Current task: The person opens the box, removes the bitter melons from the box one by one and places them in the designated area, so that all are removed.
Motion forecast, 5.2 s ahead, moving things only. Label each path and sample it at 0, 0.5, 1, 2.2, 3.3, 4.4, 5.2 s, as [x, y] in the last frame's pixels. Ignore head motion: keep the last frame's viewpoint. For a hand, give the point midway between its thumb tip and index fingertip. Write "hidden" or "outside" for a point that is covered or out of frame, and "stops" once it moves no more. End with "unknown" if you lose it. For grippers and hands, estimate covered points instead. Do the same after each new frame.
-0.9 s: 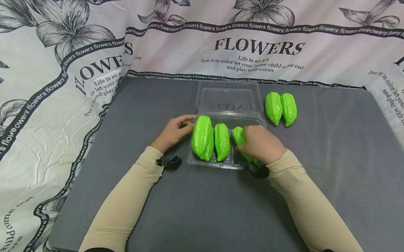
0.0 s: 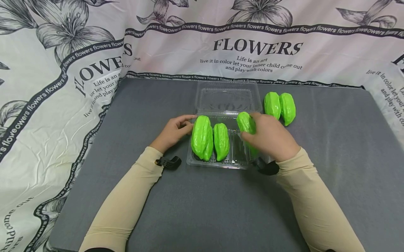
green bitter melon: [248, 130] [255, 125] [266, 117] [291, 97] [309, 97] [306, 106] [302, 110]
right hand: [249, 124] [255, 119] [268, 108] [295, 90] [313, 88] [313, 100] [308, 102]

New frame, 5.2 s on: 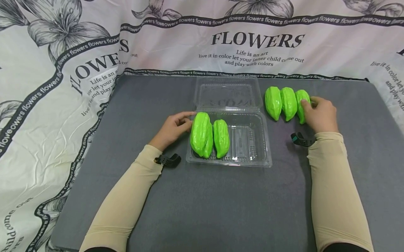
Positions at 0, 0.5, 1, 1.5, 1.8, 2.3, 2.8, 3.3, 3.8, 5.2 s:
right hand: [310, 97] [309, 97] [310, 95] [313, 92] [311, 91] [305, 89] [292, 91] [275, 99] [264, 105] [235, 126]

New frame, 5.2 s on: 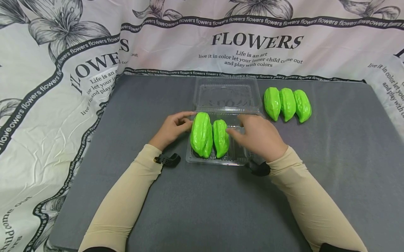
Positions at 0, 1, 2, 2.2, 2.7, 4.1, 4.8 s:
green bitter melon: [220, 138] [221, 138] [222, 138] [224, 136] [225, 136] [255, 131] [278, 131]
right hand: [235, 126] [225, 138] [230, 138] [231, 137] [233, 137] [263, 133] [283, 131]

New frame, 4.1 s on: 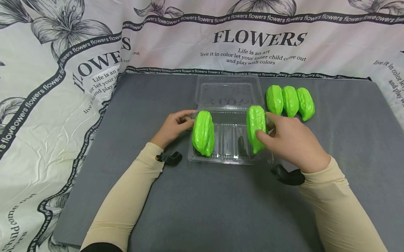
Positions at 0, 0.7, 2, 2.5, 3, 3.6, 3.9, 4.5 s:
green bitter melon: [256, 130] [283, 129] [280, 134] stops
right hand: [264, 132] [285, 129] [287, 137] [286, 136] [286, 136] [286, 137] [286, 134] [285, 131]

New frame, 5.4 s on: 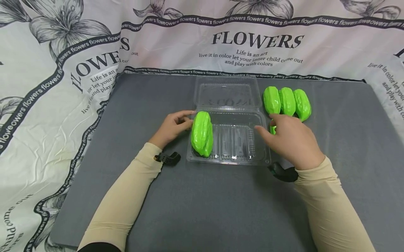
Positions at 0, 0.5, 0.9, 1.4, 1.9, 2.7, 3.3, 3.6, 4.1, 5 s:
green bitter melon: [201, 132] [201, 132] [201, 132] [201, 132] [201, 132] [201, 131] [204, 131] [211, 131] [222, 133] [247, 135]
right hand: [267, 131] [246, 123] [231, 119] [214, 121] [204, 129] [203, 130] [207, 130] [212, 129] [224, 134] [250, 135]

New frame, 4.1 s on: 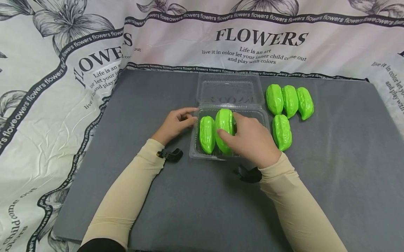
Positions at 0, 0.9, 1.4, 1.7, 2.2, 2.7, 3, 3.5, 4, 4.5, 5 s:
green bitter melon: [225, 131] [250, 133] [272, 129] [284, 126] [299, 124] [303, 124] [303, 126] [300, 127] stops
right hand: [227, 131] [254, 133] [275, 127] [290, 118] [305, 114] [307, 119] [308, 119] [307, 119] [304, 123] [303, 125] [302, 130]

